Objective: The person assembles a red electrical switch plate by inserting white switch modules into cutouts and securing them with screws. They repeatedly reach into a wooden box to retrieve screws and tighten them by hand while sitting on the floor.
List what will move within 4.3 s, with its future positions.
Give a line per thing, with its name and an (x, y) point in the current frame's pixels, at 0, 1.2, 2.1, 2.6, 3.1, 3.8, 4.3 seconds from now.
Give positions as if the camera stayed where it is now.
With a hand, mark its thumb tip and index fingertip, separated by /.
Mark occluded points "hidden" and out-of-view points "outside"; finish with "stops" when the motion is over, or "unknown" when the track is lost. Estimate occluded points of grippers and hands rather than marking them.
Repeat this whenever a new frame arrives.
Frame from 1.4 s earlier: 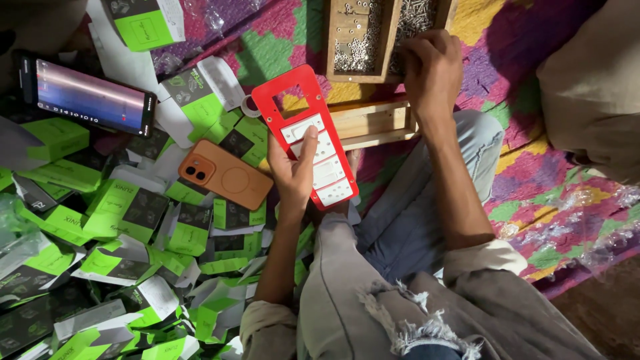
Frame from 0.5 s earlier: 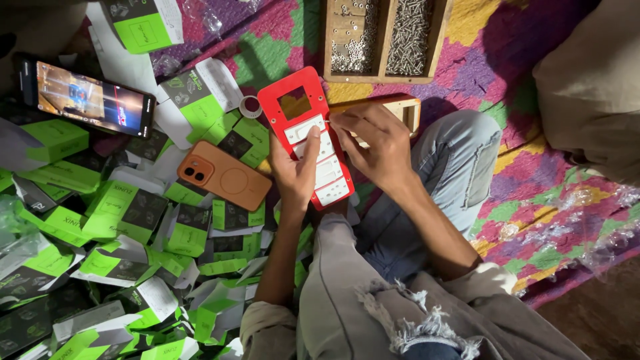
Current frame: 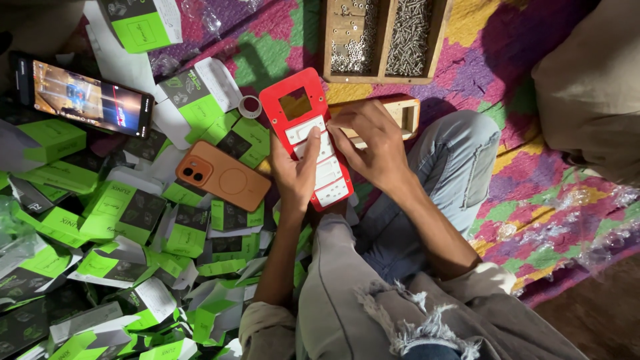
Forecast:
red switch plate: (309, 141) (311, 142) (312, 141) (313, 140) (317, 138) (313, 137) (308, 120)
small metal screw: (327, 122) (329, 130) (346, 139) (334, 130) (333, 128) hidden hidden
left hand: (315, 131)/(299, 111) (321, 133)/(303, 116) (323, 131)/(307, 118) (324, 132)/(307, 119) (329, 134)/(308, 120) (329, 138)/(286, 112) (333, 146)/(307, 107)
right hand: (335, 129)/(336, 118) (339, 136)/(336, 127) (358, 125)/(365, 124) (347, 132)/(343, 125) (340, 128)/(342, 123) (339, 128)/(336, 121) (337, 125)/(334, 112)

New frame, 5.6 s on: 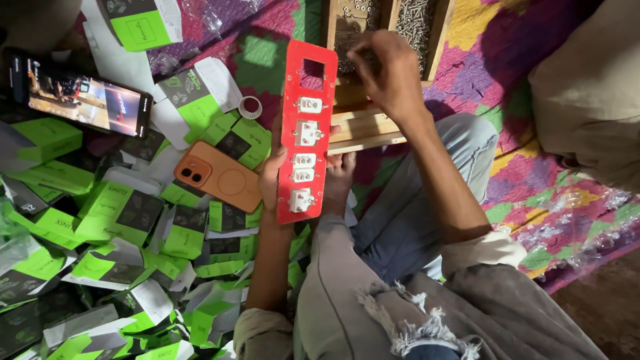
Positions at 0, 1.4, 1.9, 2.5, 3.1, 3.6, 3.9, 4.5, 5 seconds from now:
red switch plate: (305, 135) (245, 97) (261, 82) (268, 79) (276, 77) (274, 77) (272, 77) (271, 78) (263, 80)
left hand: (283, 146)/(297, 106) (265, 171)/(304, 114) (259, 153)/(292, 117) (264, 142)/(294, 110) (268, 138)/(300, 106) (266, 136)/(298, 104) (265, 137)/(297, 102) (264, 138)/(295, 105) (257, 139)/(287, 99)
right hand: (348, 47)/(351, 41) (350, 111)/(347, 112) (336, 133)/(337, 126) (337, 121)/(338, 117) (327, 131)/(330, 119) (327, 130)/(329, 118) (327, 129)/(327, 117) (327, 134)/(330, 119) (324, 159)/(330, 128)

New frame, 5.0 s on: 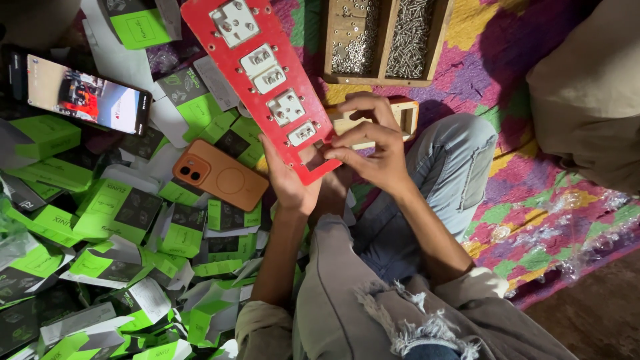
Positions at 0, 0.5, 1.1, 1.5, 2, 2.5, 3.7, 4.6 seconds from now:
red switch plate: (264, 80) (265, 80) (267, 80) (267, 82) (274, 83) (279, 83) (288, 80) (379, 112)
left hand: (258, 138)/(287, 99) (257, 138)/(294, 107) (259, 139)/(292, 106) (259, 140)/(290, 107) (264, 141)/(298, 108) (266, 142)/(303, 109) (282, 144)/(302, 113) (337, 146)/(295, 106)
right hand: (324, 159)/(330, 129) (322, 162)/(327, 135) (322, 164)/(328, 134) (321, 164)/(334, 139) (324, 165)/(339, 135) (324, 165)/(335, 127) (352, 155)/(357, 116) (395, 126)/(397, 98)

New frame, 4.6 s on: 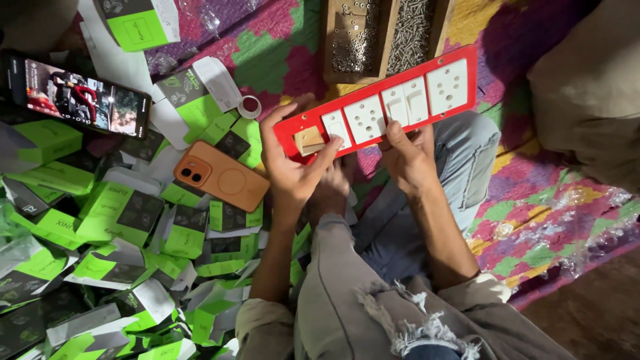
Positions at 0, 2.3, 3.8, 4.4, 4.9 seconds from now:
red switch plate: (378, 110) (348, 134) (306, 142) stops
white socket module: hidden (488, 33) (352, 122) stops
small metal screw: hidden hidden hidden (403, 77) (380, 101)
left hand: (336, 144)/(295, 106) (359, 160)/(344, 108) (322, 159)/(310, 113) stops
right hand: (394, 124)/(396, 96) (477, 18)/(501, 2) (397, 46)/(394, 36) (398, 80)/(402, 75) (393, 97)/(387, 90)

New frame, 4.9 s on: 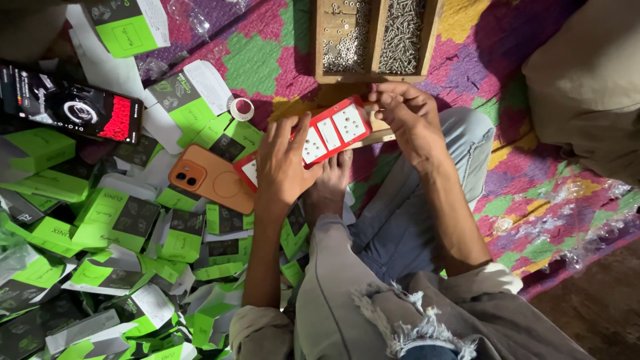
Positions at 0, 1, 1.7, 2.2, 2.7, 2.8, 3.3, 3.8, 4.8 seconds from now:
red switch plate: (304, 144) (298, 142) (298, 137) (299, 138) (300, 137) (301, 136) (304, 135) (298, 134) (284, 148)
white socket module: (349, 123) (343, 121) (342, 114) (342, 116) (342, 118) (341, 119) (343, 120) (314, 116) (262, 103)
small metal screw: (374, 100) hidden (338, 108) hidden hidden hidden hidden hidden hidden
left hand: (320, 162)/(308, 115) (314, 161)/(300, 114) (316, 159)/(300, 108) (315, 159)/(300, 110) (314, 157)/(306, 106) (319, 154)/(318, 107) (324, 153)/(331, 107) (318, 151)/(291, 110) (245, 137)/(291, 109)
right hand: (387, 96)/(381, 89) (326, 29)/(319, 27) (349, 110)/(348, 102) (346, 113)/(346, 102) (345, 95)/(346, 90) (348, 92)/(346, 91) (348, 96)/(348, 88) (348, 64)/(343, 55) (340, 54)/(344, 49)

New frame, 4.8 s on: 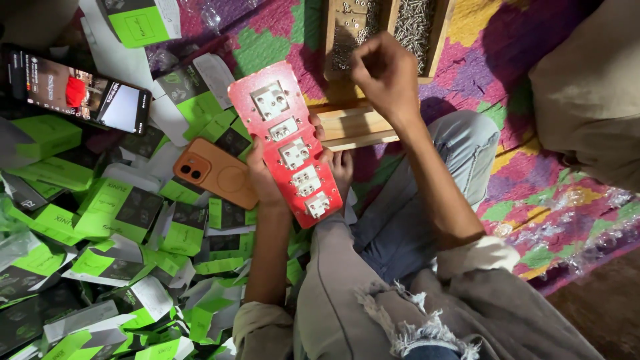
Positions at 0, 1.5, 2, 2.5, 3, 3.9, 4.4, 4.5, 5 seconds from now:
red switch plate: (290, 146) (310, 152) stops
white socket module: (270, 101) (301, 106) (305, 107) (305, 107) (305, 107) (299, 104) stops
left hand: (252, 134)/(298, 108) (277, 137)/(317, 119) (277, 139)/(321, 119) (278, 140)/(322, 118) (279, 140)/(323, 118) (274, 138)/(318, 119) (271, 140)/(314, 118) (272, 139)/(319, 121) (273, 139)/(323, 121)
right hand: (349, 55)/(354, 50) (325, 106)/(328, 93) (328, 106)/(328, 94) (329, 107)/(332, 94) (329, 108)/(332, 95) (325, 130)/(326, 103) (329, 133)/(333, 104) (331, 136)/(333, 116) (329, 141)/(331, 109)

